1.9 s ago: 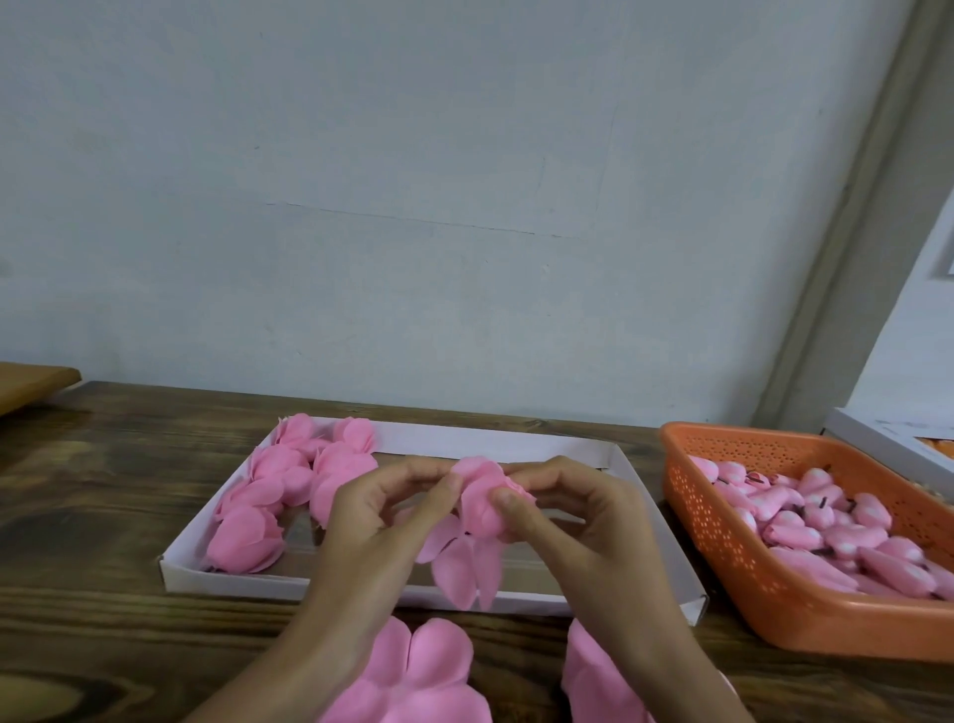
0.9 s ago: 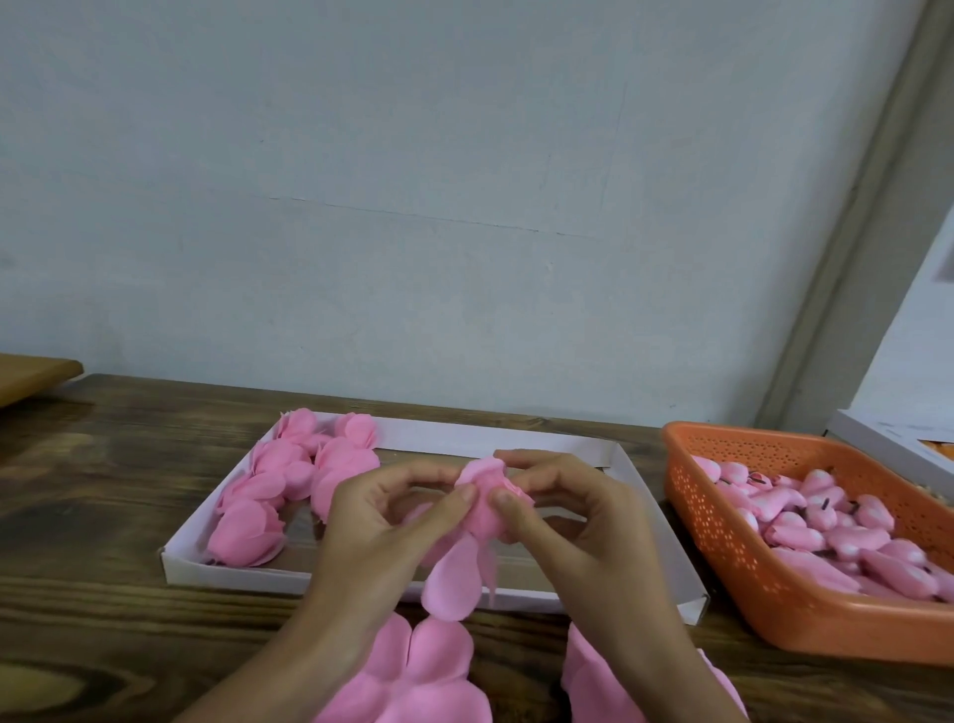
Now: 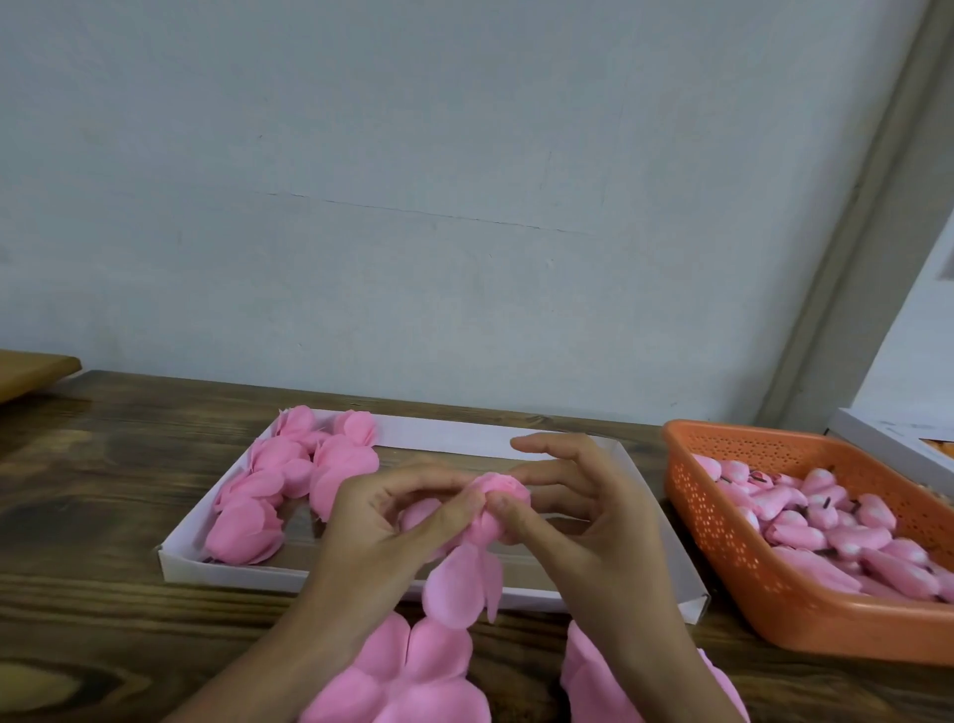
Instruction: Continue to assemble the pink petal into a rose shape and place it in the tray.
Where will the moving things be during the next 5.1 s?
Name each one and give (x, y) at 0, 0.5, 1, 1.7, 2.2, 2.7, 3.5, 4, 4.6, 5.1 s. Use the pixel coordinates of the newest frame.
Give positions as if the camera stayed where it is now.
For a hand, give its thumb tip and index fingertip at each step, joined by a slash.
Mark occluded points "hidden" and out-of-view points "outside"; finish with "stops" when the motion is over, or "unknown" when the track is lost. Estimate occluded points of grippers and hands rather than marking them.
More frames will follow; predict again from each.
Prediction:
pink foam rose: (486, 510) (486, 500) (490, 515) (478, 524) (498, 512) (477, 542) (428, 515) (400, 543) (410, 525) (418, 519)
left hand: (472, 498)/(486, 482) (476, 502)/(458, 492) (486, 496)/(478, 489) (455, 490)/(451, 475) (489, 507)/(488, 479) (483, 614)/(504, 488) (444, 549)/(436, 502) unknown
right hand: (492, 499)/(517, 451) (474, 518)/(501, 481) (470, 530)/(477, 482) (477, 529)/(484, 507) (482, 520)/(481, 478) (466, 552)/(467, 529) (442, 519)/(442, 519) (447, 575)/(408, 548) (426, 562)/(416, 555) (420, 567)/(417, 558)

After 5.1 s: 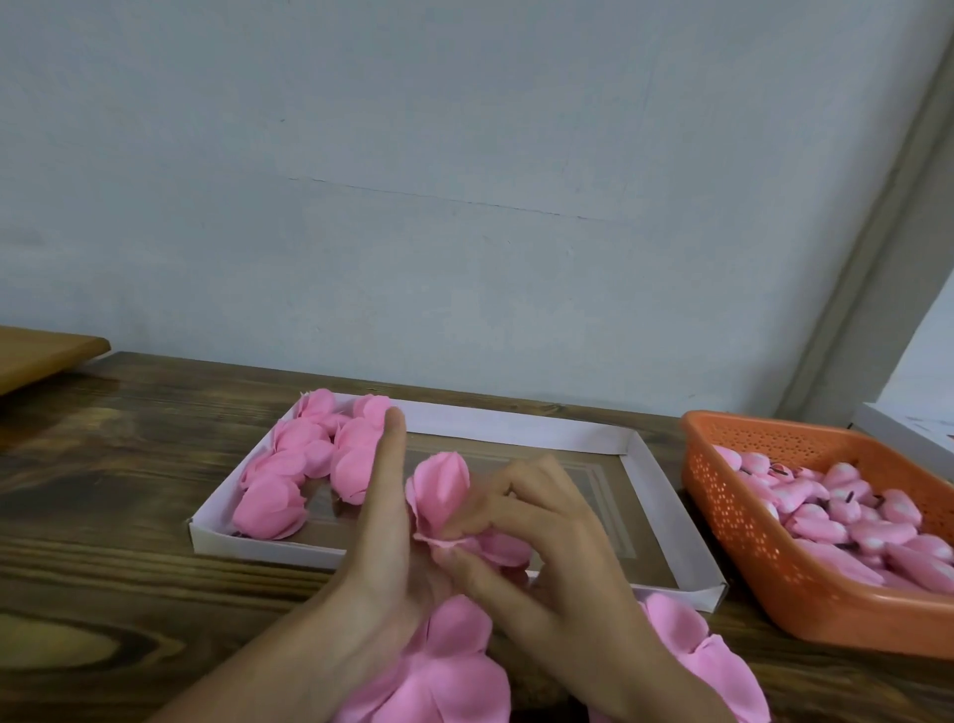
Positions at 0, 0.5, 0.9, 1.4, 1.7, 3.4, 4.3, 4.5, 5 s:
pink foam rose: (443, 498) (458, 489) (474, 501) (470, 516) (476, 519) (460, 499) (407, 462) (421, 473) (430, 480)
left hand: (409, 401)/(468, 505) (419, 413)/(495, 493) (534, 544)/(530, 536) (549, 595)/(499, 492) (507, 563)/(474, 483) (462, 442)/(506, 488) (475, 446)/(474, 461) (497, 479)/(495, 462) (497, 492)/(515, 454)
right hand: (444, 544)/(441, 536) (443, 518)/(452, 515) (462, 517)/(499, 517) (470, 525)/(501, 529) (454, 532)/(485, 493) (484, 495)/(482, 488) (434, 553)/(452, 527) (464, 522)/(469, 524) (480, 500)/(478, 488)

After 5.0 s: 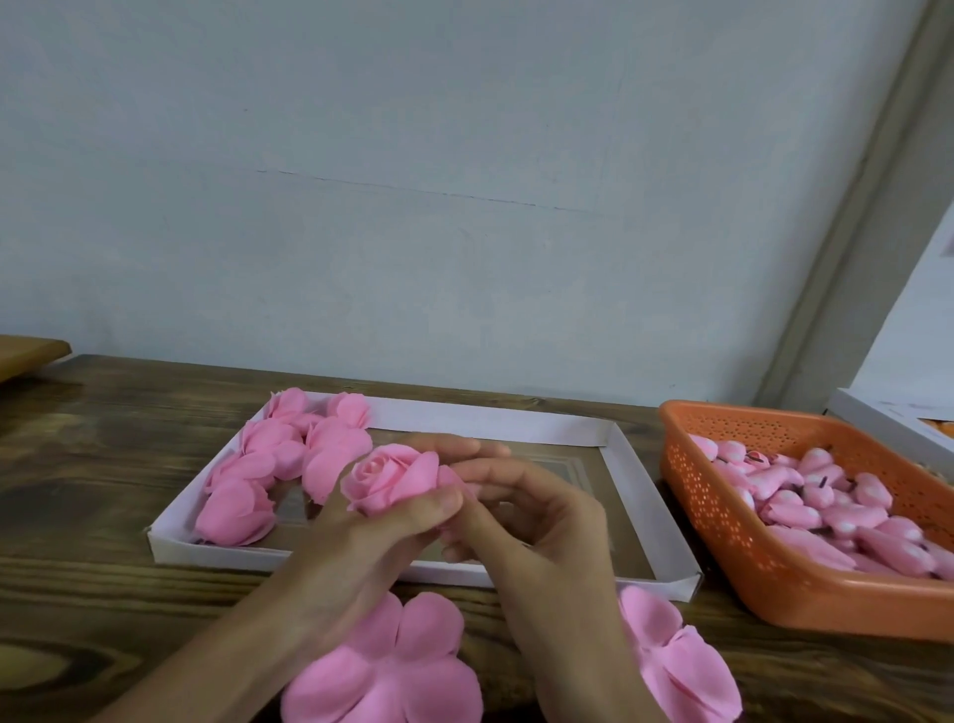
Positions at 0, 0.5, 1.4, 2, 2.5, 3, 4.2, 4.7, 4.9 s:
pink foam rose: (394, 480) (398, 485) (411, 507) (423, 512) (426, 518) (427, 521) (411, 509) stops
left hand: (462, 490)/(483, 450) (459, 511)/(472, 453) (473, 544)/(490, 477) (480, 537)/(482, 487) (489, 549)/(475, 528) (494, 560)/(519, 501) (456, 524)/(428, 470) (468, 557)/(469, 551) (460, 550)/(449, 535)
right hand: (446, 499)/(442, 487) (455, 495)/(445, 490) (456, 496)/(446, 489) (456, 489)/(460, 472) (451, 504)/(438, 479) (451, 504)/(453, 471) (417, 537)/(402, 469) (405, 553)/(388, 486) (405, 553)/(388, 490)

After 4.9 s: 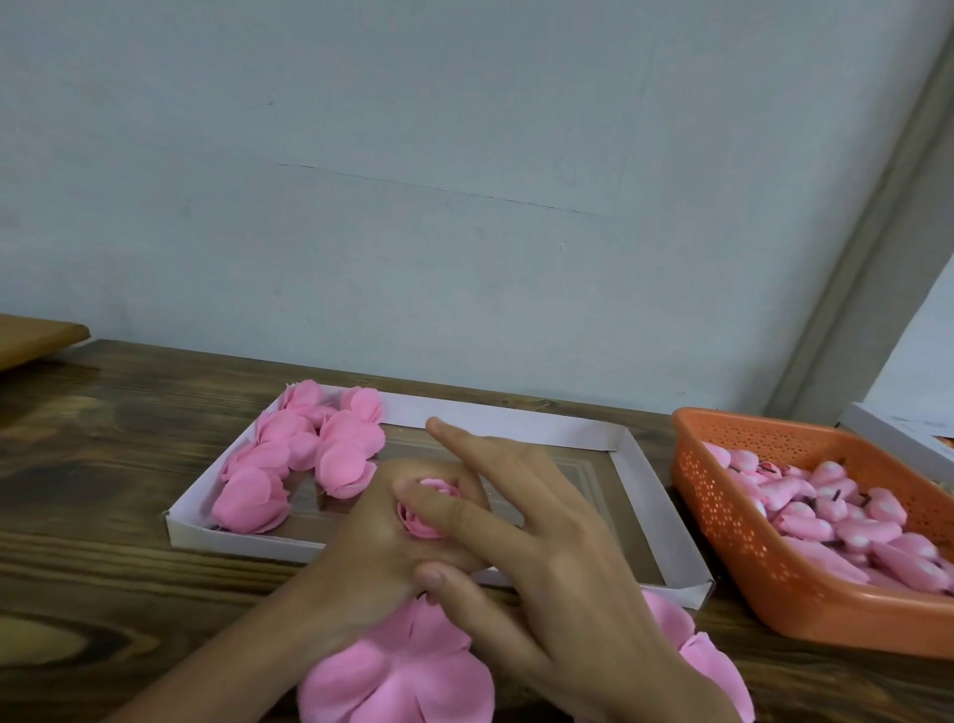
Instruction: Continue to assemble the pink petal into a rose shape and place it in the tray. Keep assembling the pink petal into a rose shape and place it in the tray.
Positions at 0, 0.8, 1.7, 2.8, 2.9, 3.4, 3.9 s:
pink foam rose: (428, 508) (467, 519) (368, 456) hidden hidden hidden hidden
pink five-lobed petal sheet: (401, 657) (401, 657) (401, 657) (401, 657) (401, 657) (399, 657) (415, 627)
left hand: (478, 546)/(470, 530) (500, 563)/(501, 444) (277, 267)/(300, 301) (387, 558)/(387, 531) (404, 632)/(410, 594) (389, 591)/(398, 585) (412, 557)/(412, 553)
right hand: (428, 545)/(410, 483) (446, 548)/(439, 492) (379, 447)/(383, 436) (519, 532)/(540, 539) (621, 573)/(636, 566) (893, 495)/(895, 491) (778, 507)/(749, 493)

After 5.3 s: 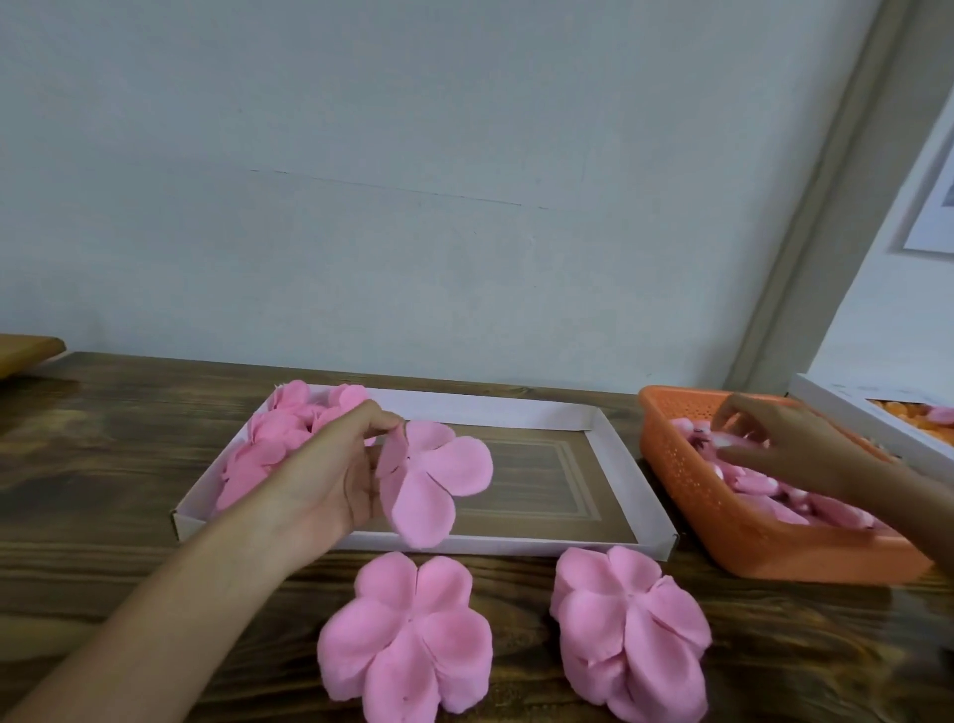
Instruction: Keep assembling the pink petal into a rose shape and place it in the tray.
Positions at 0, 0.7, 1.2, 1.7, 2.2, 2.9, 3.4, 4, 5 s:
pink five-lobed petal sheet: (417, 465) (434, 474) (453, 472) (442, 479) (448, 482) (465, 496) (470, 498) (482, 477) (461, 497)
pink foam bud with stem: (730, 443) (471, 427) (490, 447) (491, 456) (489, 459) (493, 471) (495, 477) (507, 434) (474, 478)
left hand: (401, 420)/(399, 436) (429, 434)/(406, 417) (450, 453)/(446, 422) (437, 441)/(428, 429) (443, 442)/(442, 434) (473, 454)/(482, 441) (497, 489)/(503, 456) (467, 469)/(464, 426) (462, 446)/(473, 449)
right hand: (716, 451)/(717, 437) (449, 447)/(454, 443) (472, 463)/(471, 463) (475, 474)/(468, 457) (469, 478)/(466, 460) (462, 495)/(506, 455) (464, 504)/(487, 452) (491, 460)/(502, 428) (457, 506)/(465, 468)

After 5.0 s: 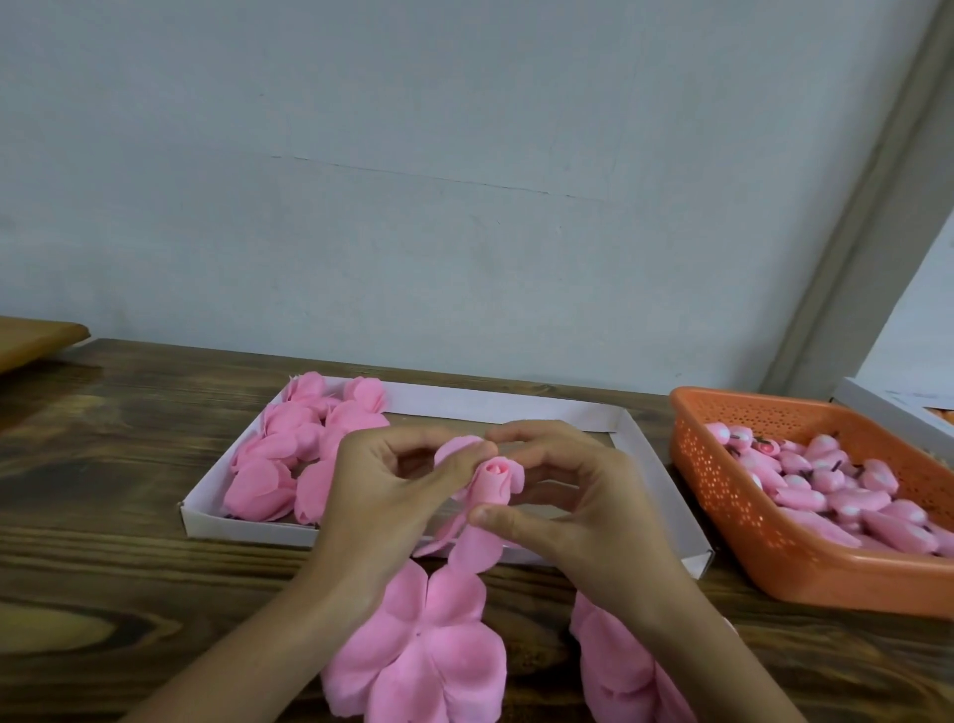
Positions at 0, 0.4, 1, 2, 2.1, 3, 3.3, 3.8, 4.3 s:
pink five-lobed petal sheet: (477, 504) (499, 499) (524, 473) (507, 501) (511, 498) (531, 490) (537, 491) (519, 490) (515, 499)
pink foam bud with stem: (492, 483) (511, 465) (552, 437) (523, 463) (530, 458) (556, 450) (563, 451) (549, 467) (541, 469)
left hand: (480, 448)/(491, 451) (515, 464)/(510, 437) (500, 478)/(489, 453) (498, 446)/(501, 456) (468, 432)/(494, 454) (501, 471)/(530, 447) (511, 485)/(522, 426) (483, 466)/(490, 467) (497, 445)/(504, 462)
right hand: (473, 512)/(483, 472) (484, 494)/(517, 451) (524, 460)/(545, 426) (491, 492)/(505, 451) (489, 488)/(514, 458) (517, 483)/(532, 408) (523, 470)/(539, 437) (504, 492)/(523, 460) (495, 493)/(514, 463)

